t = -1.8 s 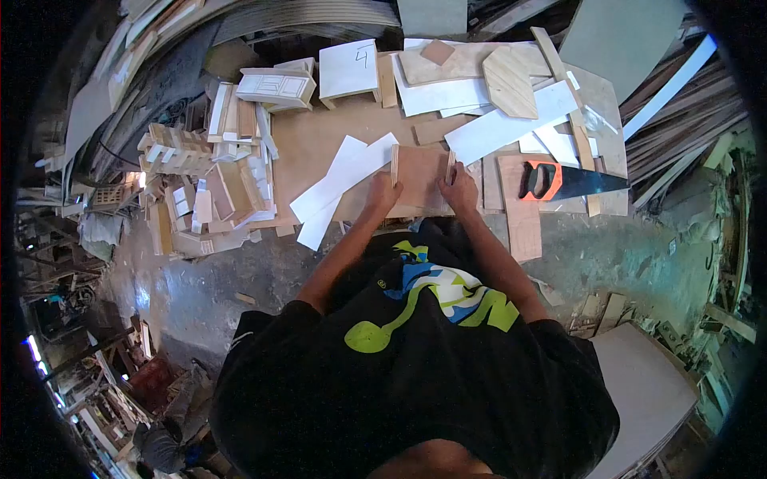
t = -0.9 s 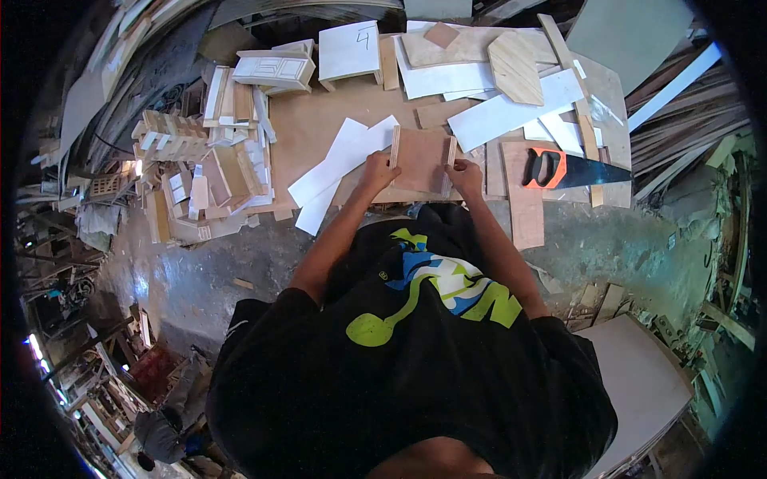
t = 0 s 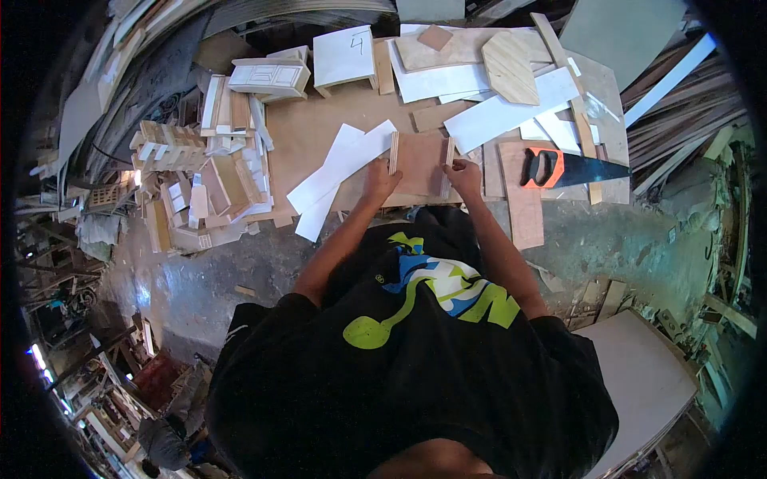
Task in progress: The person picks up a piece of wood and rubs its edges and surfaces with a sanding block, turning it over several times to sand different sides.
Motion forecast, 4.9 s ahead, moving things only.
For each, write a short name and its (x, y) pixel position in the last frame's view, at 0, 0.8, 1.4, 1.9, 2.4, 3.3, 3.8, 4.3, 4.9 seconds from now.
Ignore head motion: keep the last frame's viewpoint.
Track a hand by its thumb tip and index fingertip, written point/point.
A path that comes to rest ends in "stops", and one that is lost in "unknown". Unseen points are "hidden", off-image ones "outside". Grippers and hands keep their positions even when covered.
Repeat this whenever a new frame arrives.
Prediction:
narrow plywood strip: (393, 156) (394, 155) (388, 145) (405, 127) (376, 151) (476, 179) (480, 170) (497, 154) (497, 143)
maroon sanding block: (600, 153) (600, 153) (600, 153) (600, 153) (600, 153) (600, 153) (602, 146) (606, 143) (619, 137)
left hand: (399, 173)/(389, 168) (397, 170)/(388, 159) (390, 158)/(383, 153) (404, 136)/(405, 128) (379, 156)/(376, 151) (481, 185)/(475, 177) (484, 178)/(477, 167) (491, 156)/(495, 148) (491, 146)/(499, 143)
right hand: (442, 165)/(453, 161) (441, 167)/(453, 164) (442, 162)/(447, 157) (495, 149)/(496, 146) (590, 179)/(592, 179) (592, 151)/(604, 145) (599, 141)/(609, 141) (605, 141)/(613, 136) (625, 128)/(625, 130)

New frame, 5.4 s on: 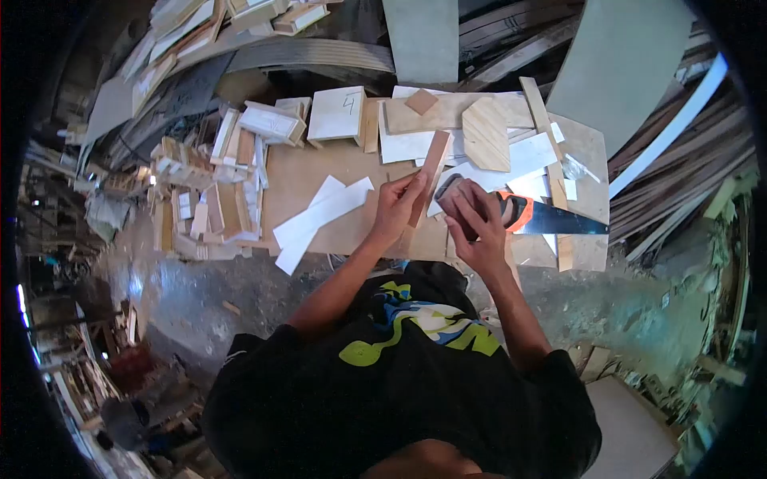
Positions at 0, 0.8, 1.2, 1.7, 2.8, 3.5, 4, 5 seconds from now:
narrow plywood strip: (428, 177) (400, 147) (388, 139) (386, 126) (384, 165) (381, 173) (389, 173) (400, 168)
maroon sanding block: (459, 200) (402, 162) (402, 136) (376, 149) (387, 169) (394, 161) (388, 172) (367, 202)
left hand: (421, 178)/(429, 183) (388, 130)/(411, 135) (377, 128)/(390, 142) (374, 121)/(387, 128) (377, 149)/(395, 153) (370, 166)/(389, 169) (386, 160)/(404, 162) (387, 159)/(411, 164)
right hand: (449, 218)/(456, 196) (405, 177)/(389, 156) (402, 158)/(387, 135) (387, 173)/(367, 153) (386, 197)/(374, 179) (392, 180)/(386, 158) (391, 188)/(381, 166) (372, 222)/(357, 206)

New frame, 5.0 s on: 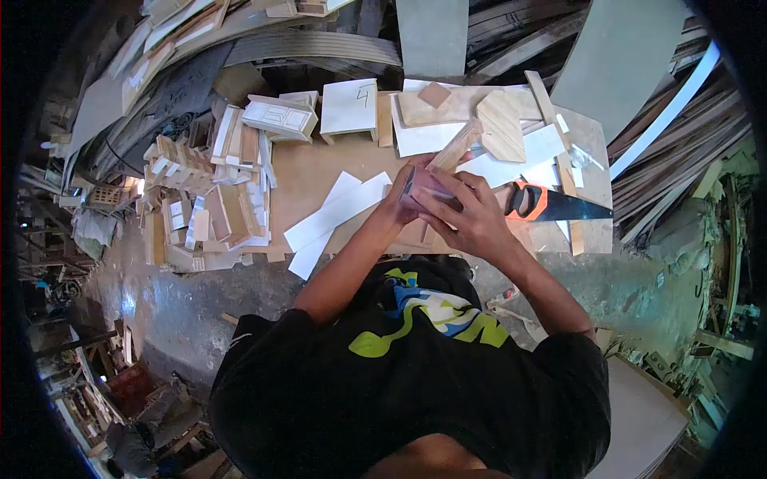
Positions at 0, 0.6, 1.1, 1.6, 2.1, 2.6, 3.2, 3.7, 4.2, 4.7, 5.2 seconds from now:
narrow plywood strip: (448, 158) (438, 163) (438, 173) (429, 178) (435, 176) (452, 174) (461, 165) (471, 154) (444, 150) (418, 175) (413, 181)
maroon sanding block: (431, 192) (458, 169) (464, 159) (463, 156) (477, 146) (490, 138) (539, 125) (531, 141) (513, 156) (450, 202) (453, 161)
left hand: (435, 149)/(459, 154) (428, 155)/(456, 155) (428, 156)/(445, 161) (430, 164)/(451, 169) (432, 157)/(455, 165) (450, 162)/(454, 162) (456, 171)/(458, 148) (454, 177)/(444, 135) (401, 139)/(412, 136) (420, 150)/(428, 155) (418, 145)/(432, 149)
right hand: (432, 213)/(421, 196) (451, 199)/(442, 180) (463, 180)/(455, 158) (468, 173)/(459, 149) (471, 170)/(467, 145) (480, 161)/(478, 134) (548, 117)/(532, 109) (519, 142)/(526, 118) (511, 153)/(517, 132) (446, 225)/(440, 193) (451, 188)/(447, 162)

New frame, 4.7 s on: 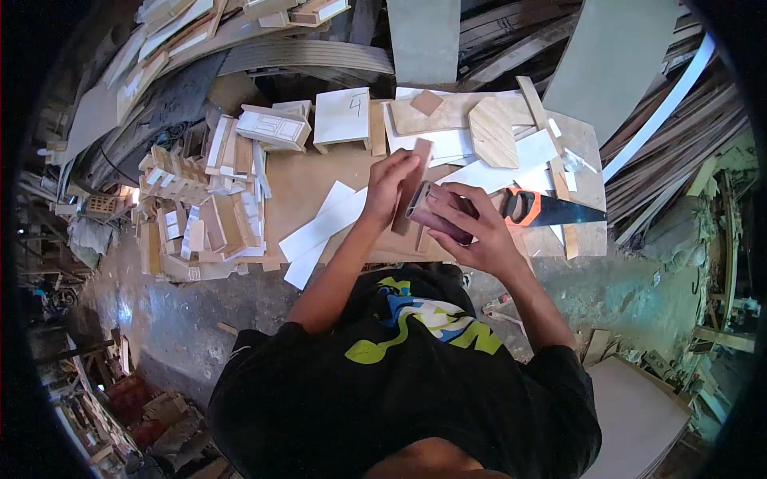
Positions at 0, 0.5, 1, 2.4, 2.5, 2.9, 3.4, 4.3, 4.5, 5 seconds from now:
narrow plywood strip: (411, 186) (406, 192) (405, 185) (404, 163) (401, 166) (399, 178) (404, 187) (410, 183) (413, 182) (427, 171)
maroon sanding block: (442, 212) (446, 171) (435, 175) (409, 201) (406, 201) (431, 193) (454, 167) (456, 159) (453, 163) (449, 130)
left hand: (413, 160)/(420, 165) (410, 155)/(425, 159) (412, 148)/(426, 155) (405, 129)/(424, 134) (406, 129)/(426, 136) (408, 137)/(422, 144) (415, 146)/(426, 164) (420, 142)/(432, 155) (424, 136)/(436, 150) (425, 134)/(432, 127)
right hand: (439, 235)/(433, 204) (444, 198)/(439, 173) (439, 202)/(431, 179) (415, 224)/(406, 202) (414, 224)/(408, 199) (429, 220)/(421, 194) (446, 196)/(444, 168) (450, 184)/(449, 155) (449, 185)/(448, 156) (447, 151)/(460, 114)

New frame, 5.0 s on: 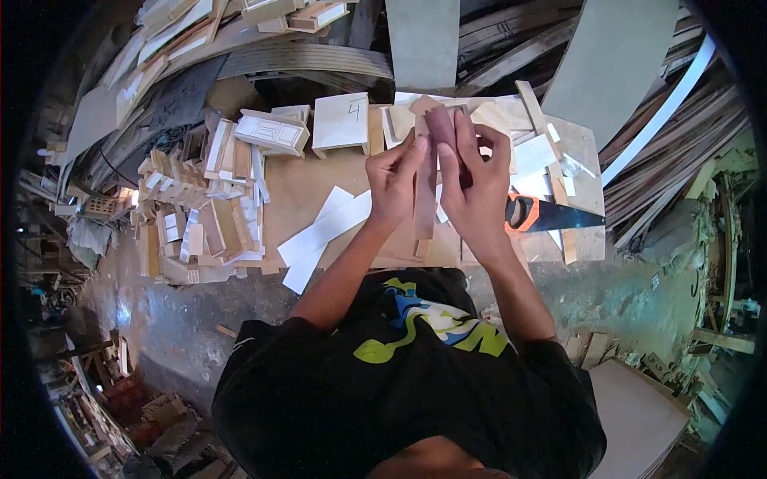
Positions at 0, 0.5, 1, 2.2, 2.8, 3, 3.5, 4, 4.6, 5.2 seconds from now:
narrow plywood strip: (424, 180) (417, 177) (403, 174) (392, 157) (365, 154) (373, 164) (369, 170) (378, 172) (387, 156) (389, 148)
maroon sanding block: (446, 139) (443, 137) (426, 147) (422, 153) (396, 182) (398, 185) (394, 218) (411, 176) (385, 214) (400, 178)
left hand: (422, 143)/(429, 136) (411, 141)/(412, 123) (401, 140)/(397, 120) (375, 124)/(374, 103) (345, 120)/(364, 126) (351, 129)/(369, 134) (360, 134)/(390, 129) (380, 128)/(411, 126) (388, 122)/(410, 131) (384, 125)/(405, 124)
right hand: (444, 160)/(457, 123) (443, 153)/(452, 118) (427, 163)/(435, 123) (418, 180)/(432, 139) (396, 200)/(409, 158) (396, 209)/(406, 167) (390, 234)/(397, 197) (397, 201)/(405, 172) (383, 228)/(381, 197) (399, 198)/(397, 169)

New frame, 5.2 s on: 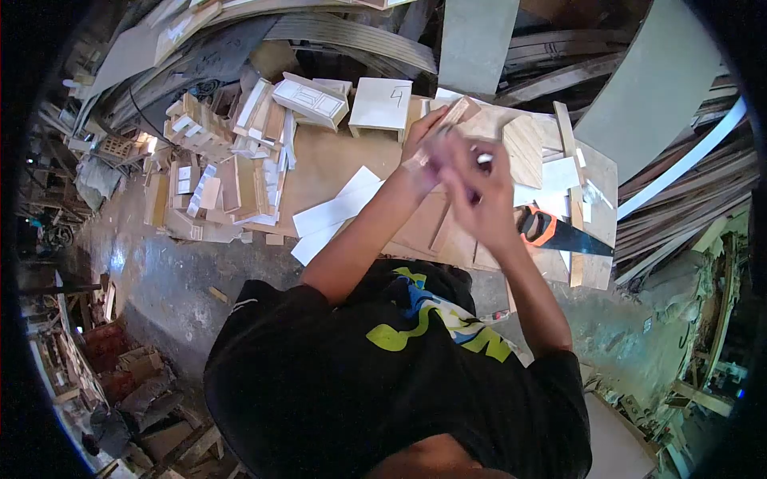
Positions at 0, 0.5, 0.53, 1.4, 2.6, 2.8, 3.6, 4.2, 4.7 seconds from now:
narrow plywood strip: (436, 134) (430, 129) (431, 130) (461, 157) (513, 222) (511, 173) (467, 142) (453, 136) (463, 160)
maroon sanding block: (451, 162) (506, 154) (505, 160) (518, 204) (580, 163) (576, 149) (488, 196) (485, 199) (497, 145)
left hand: (436, 111)/(455, 115) (413, 101)/(430, 108) (413, 102)/(430, 110) (463, 162)/(472, 135) (524, 183)/(514, 213) (513, 150)/(508, 172) (470, 125)/(471, 138) (446, 107)/(449, 137) (465, 136)/(468, 156)
right hand: (445, 181)/(449, 152) (523, 146)/(500, 137) (519, 150)/(499, 141) (488, 208)/(522, 174) (564, 191)/(566, 140) (558, 155)/(567, 134) (481, 204)/(491, 183) (473, 201)/(489, 174) (487, 160)/(501, 136)

